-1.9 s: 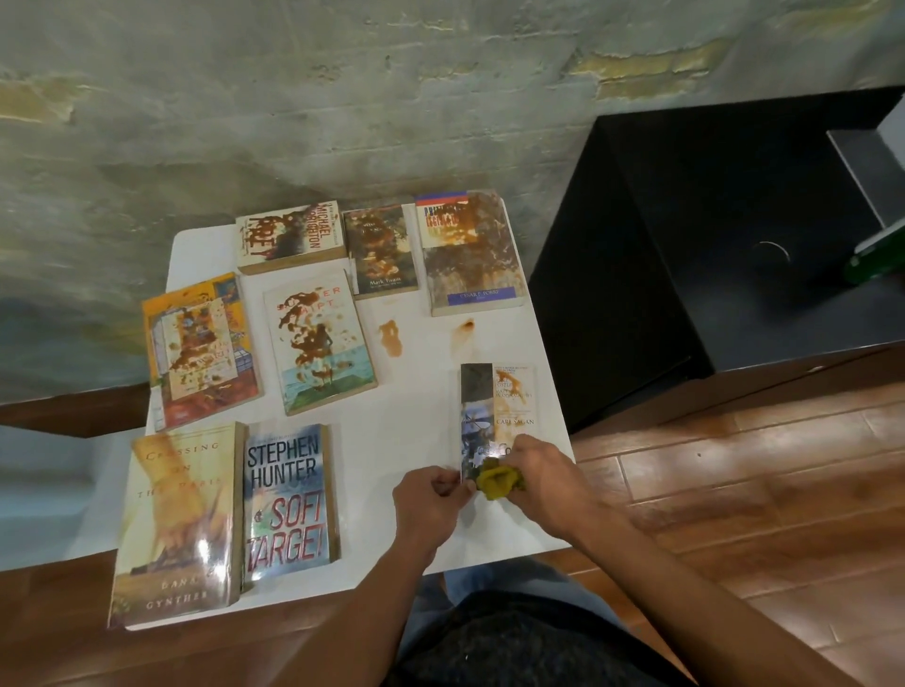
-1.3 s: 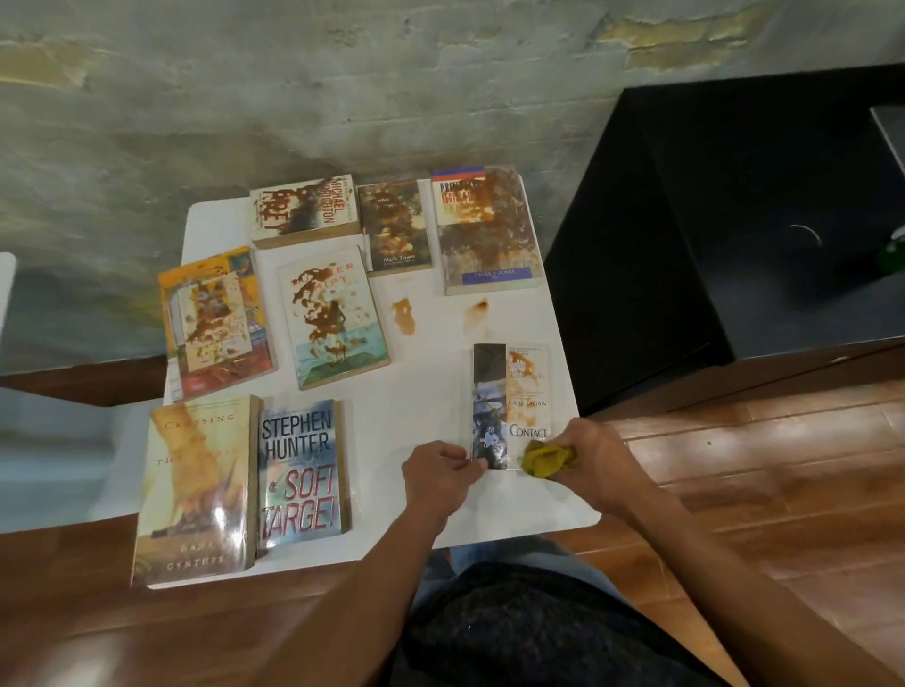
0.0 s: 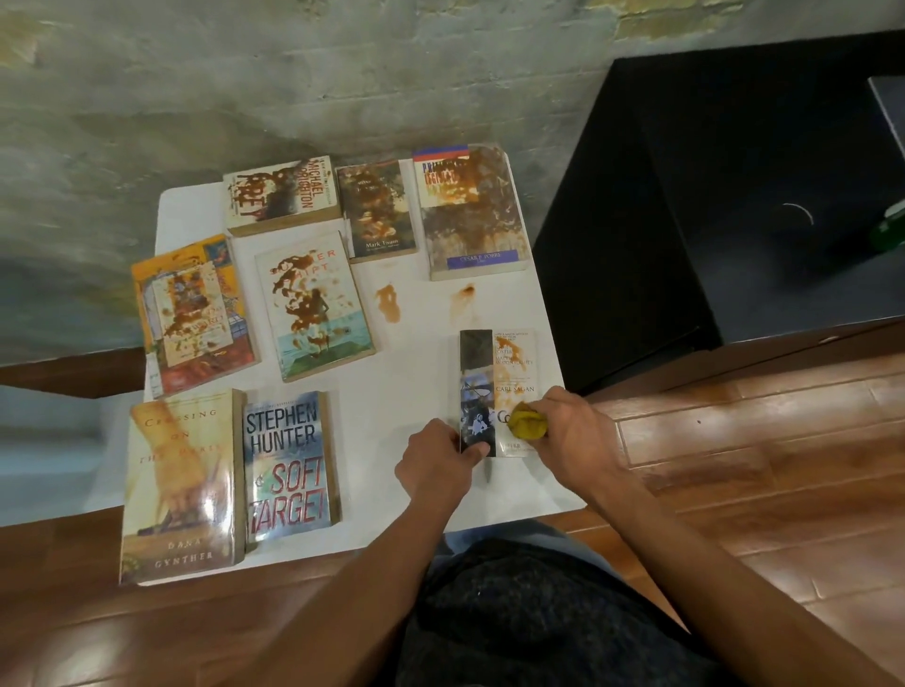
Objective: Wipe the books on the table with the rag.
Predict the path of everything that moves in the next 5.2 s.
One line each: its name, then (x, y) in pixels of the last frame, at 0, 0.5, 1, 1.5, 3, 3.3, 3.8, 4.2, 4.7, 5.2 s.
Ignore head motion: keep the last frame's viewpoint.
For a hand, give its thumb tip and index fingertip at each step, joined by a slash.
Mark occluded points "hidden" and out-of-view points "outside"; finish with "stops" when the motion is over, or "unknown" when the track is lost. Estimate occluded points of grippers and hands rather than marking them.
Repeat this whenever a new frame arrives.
yellow-green rag: (527, 422) (526, 416) (518, 399) (506, 415) (464, 376) (471, 434) (519, 429) (524, 406) (524, 365) (520, 356)
left hand: (483, 438)/(453, 442) (485, 440)/(453, 442) (487, 439)/(454, 437) (487, 439)/(454, 437) (464, 438)/(458, 442) (434, 431)/(454, 439) (475, 429)/(454, 430) stops
right hand: (523, 434)/(525, 413) (519, 426)/(525, 404) (514, 405)/(524, 394) (502, 418)/(512, 407) (463, 378)/(475, 377) (473, 435)/(473, 425) (512, 435)/(523, 421) (514, 411)/(531, 399) (518, 370)/(541, 366) (514, 363)/(536, 356)

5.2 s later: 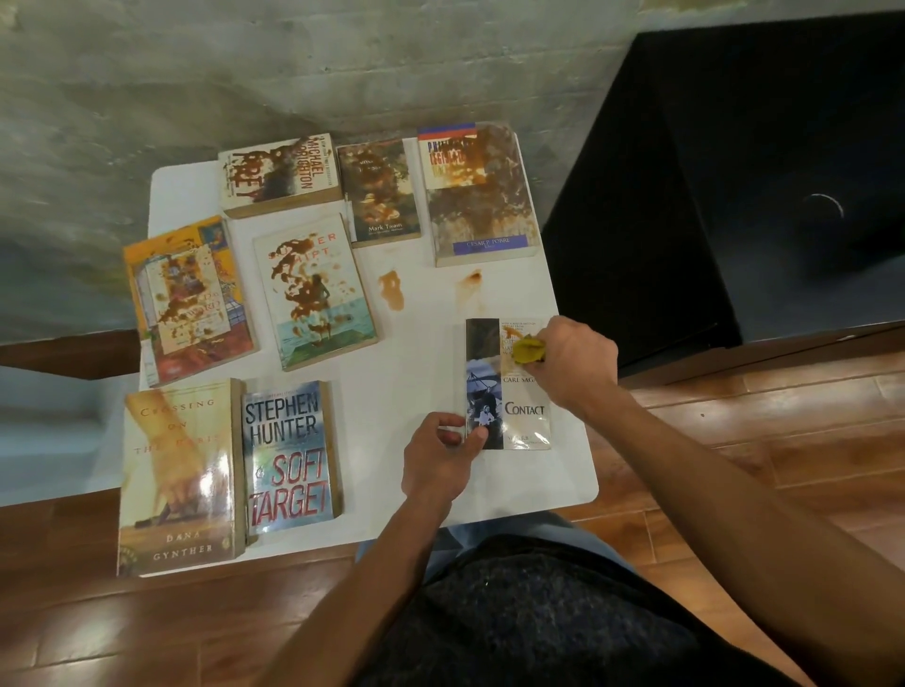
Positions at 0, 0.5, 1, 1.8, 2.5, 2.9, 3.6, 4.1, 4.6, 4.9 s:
yellow-green rag: (527, 350) (525, 360) (529, 331) (505, 350) (500, 347) (493, 332) (480, 356) (468, 332) (526, 317) (498, 314)
right hand: (521, 357)/(545, 350) (520, 363)/(544, 355) (525, 340)/(540, 332) (504, 355)/(504, 350) (503, 353)/(496, 338) (497, 336)/(490, 326) (485, 370)/(475, 348) (469, 341)/(471, 336) (513, 317)/(528, 323) (493, 316)/(505, 319)

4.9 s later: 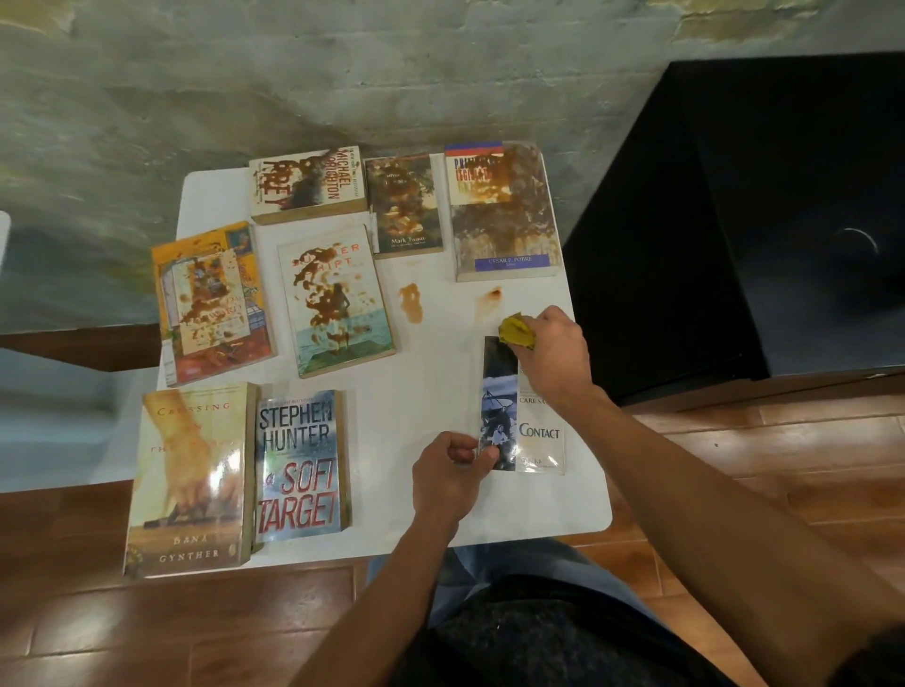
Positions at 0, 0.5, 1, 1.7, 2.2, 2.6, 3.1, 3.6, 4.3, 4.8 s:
yellow-green rag: (518, 331) (503, 408) (527, 462) (529, 389) (527, 462) (525, 346) (482, 391) (535, 489) (578, 449) (483, 416)
Contact paperback book by Carl Sagan: (520, 404) (520, 404) (520, 404) (520, 404) (520, 404) (520, 404) (520, 404) (520, 404) (540, 403) (419, 410)
left hand: (492, 444)/(474, 445) (431, 421)/(476, 439) (431, 423)/(472, 439) (437, 424)/(474, 440) (480, 438)/(477, 443) (496, 457)/(478, 442) (455, 441)/(469, 443) (437, 420)/(460, 436) (516, 402)/(505, 422) (383, 425)/(398, 433)
right hand: (513, 333)/(524, 337) (518, 414)/(494, 389) (518, 468)/(515, 459) (529, 399)/(528, 391) (528, 476)/(531, 476) (526, 356)/(531, 349) (502, 400)/(498, 403) (527, 462)/(523, 467) (605, 416)/(579, 409) (493, 373)/(467, 367)

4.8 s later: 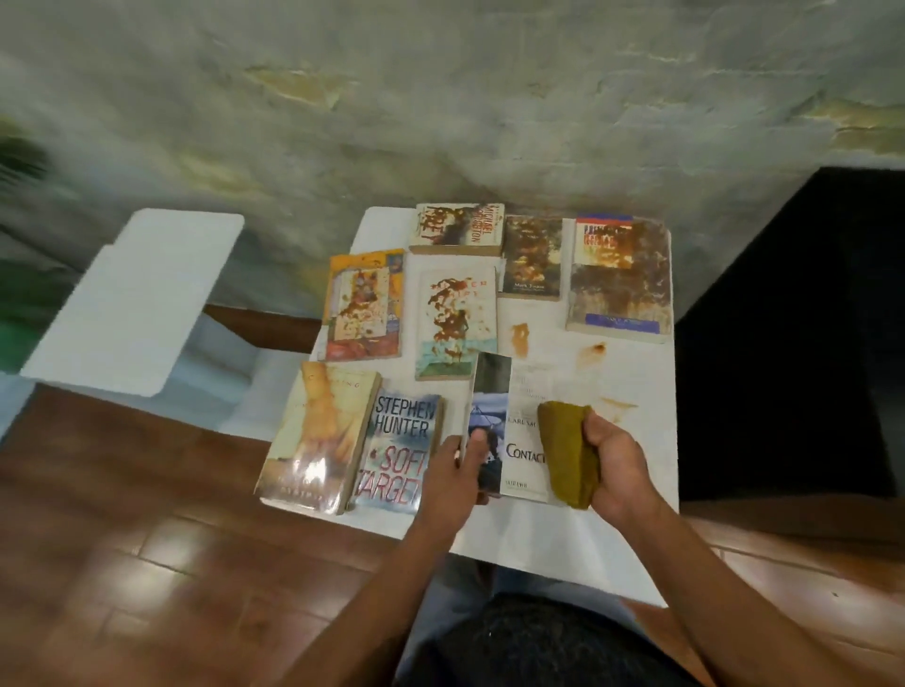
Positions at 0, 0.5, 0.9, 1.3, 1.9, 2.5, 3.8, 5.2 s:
yellow-green rag: (567, 452) (462, 475) (474, 480) (528, 459) (457, 329) (524, 177) (643, 108) (561, 379)
Contact paperback book by Carl Sagan: (512, 428) (407, 455) (403, 451) (457, 407) (438, 305) (440, 315) (478, 264) (452, 332)
left hand: (480, 431)/(489, 443) (368, 451)/(404, 471) (371, 460)/(398, 472) (434, 419)/(451, 397) (402, 315)/(490, 305) (383, 258)/(532, 301) (422, 207)/(571, 271) (429, 329)/(433, 293)
right hand: (585, 415)/(562, 405) (471, 433)/(448, 432) (493, 447)/(465, 440) (534, 425)/(506, 404) (501, 257)/(476, 281) (608, 122)/(577, 154) (744, 25)/(694, 85) (537, 320)/(489, 330)

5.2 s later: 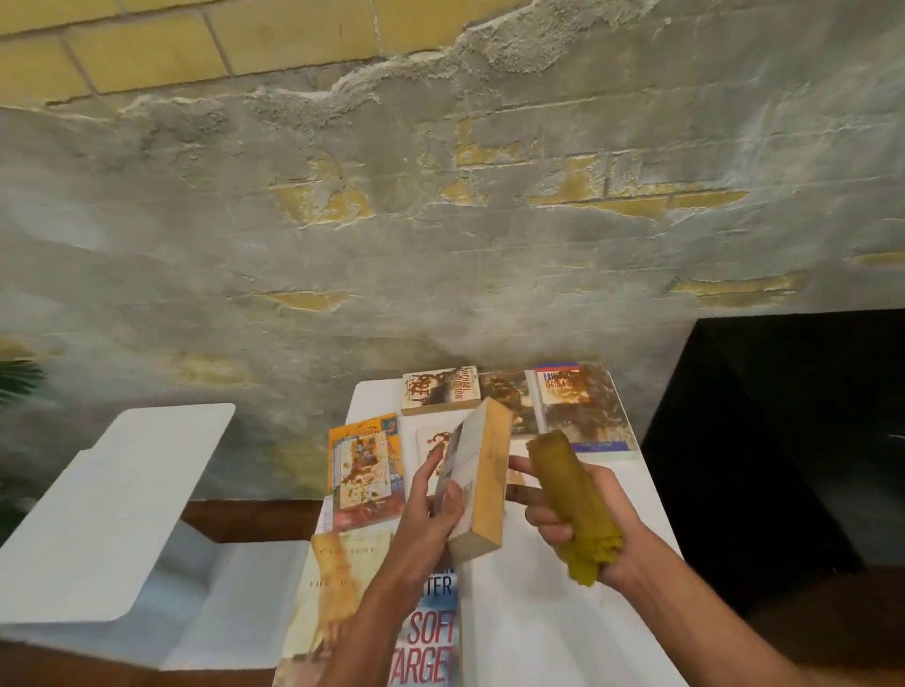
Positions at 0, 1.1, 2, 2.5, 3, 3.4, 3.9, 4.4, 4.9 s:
yellow-green rag: (573, 503) (499, 626) (480, 641) (479, 638) (480, 639) (505, 622) (561, 636) (561, 630) (601, 504)
Contact paperback book by Carl Sagan: (475, 477) (435, 617) (422, 626) (422, 618) stops
left hand: (461, 477)/(451, 447) (403, 666)/(418, 665) outside outside (397, 683)/(405, 686) outside (446, 604)/(411, 573) (450, 618)/(420, 578) (450, 621)/(421, 582)
right hand: (542, 456)/(504, 471) (468, 603)/(465, 621) (448, 615)/(449, 615) (453, 605)/(448, 608) (453, 605)/(449, 612) (490, 573)/(483, 605) (550, 631)/(539, 602) (568, 628)/(548, 607) (611, 509)/(602, 492)

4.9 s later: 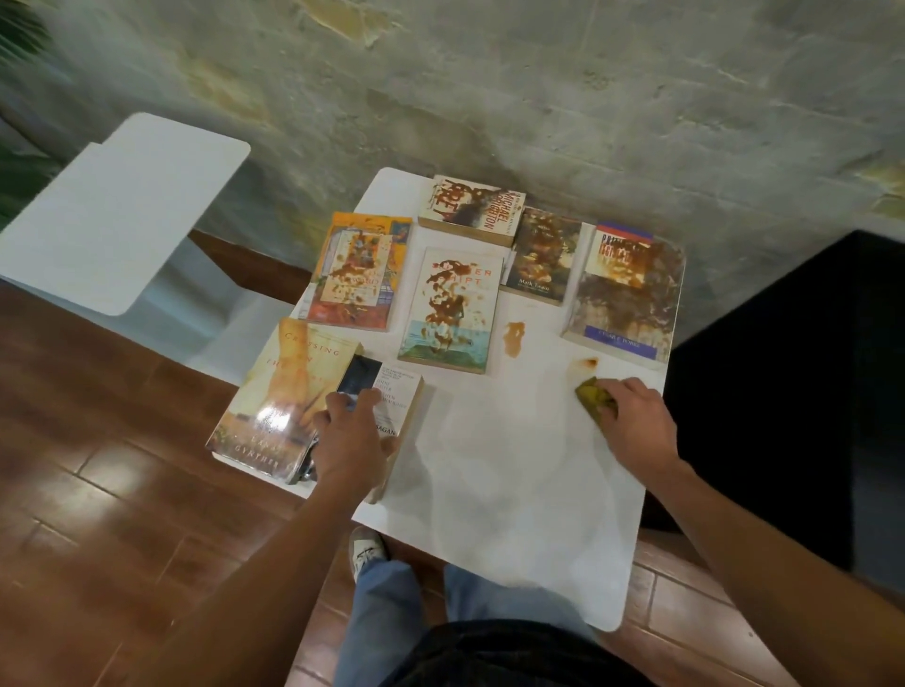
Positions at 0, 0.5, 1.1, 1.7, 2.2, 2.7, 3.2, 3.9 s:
yellow-green rag: (594, 395) (596, 375) (526, 367) (509, 332) (540, 366) (596, 379) (549, 405) (461, 362)
left hand: (390, 437)/(376, 394) (390, 436)/(375, 393) (392, 436)/(375, 392) (393, 438)/(375, 389) (393, 437)/(372, 390) (395, 438)/(377, 396) (398, 360)/(391, 354) (385, 360)/(407, 339)
right hand: (602, 404)/(601, 384) (601, 368)/(601, 363) (533, 361)/(527, 351) (521, 341)/(516, 328) (546, 366)/(545, 351) (597, 389)/(610, 377) (541, 427)/(557, 405) (452, 376)/(461, 346)

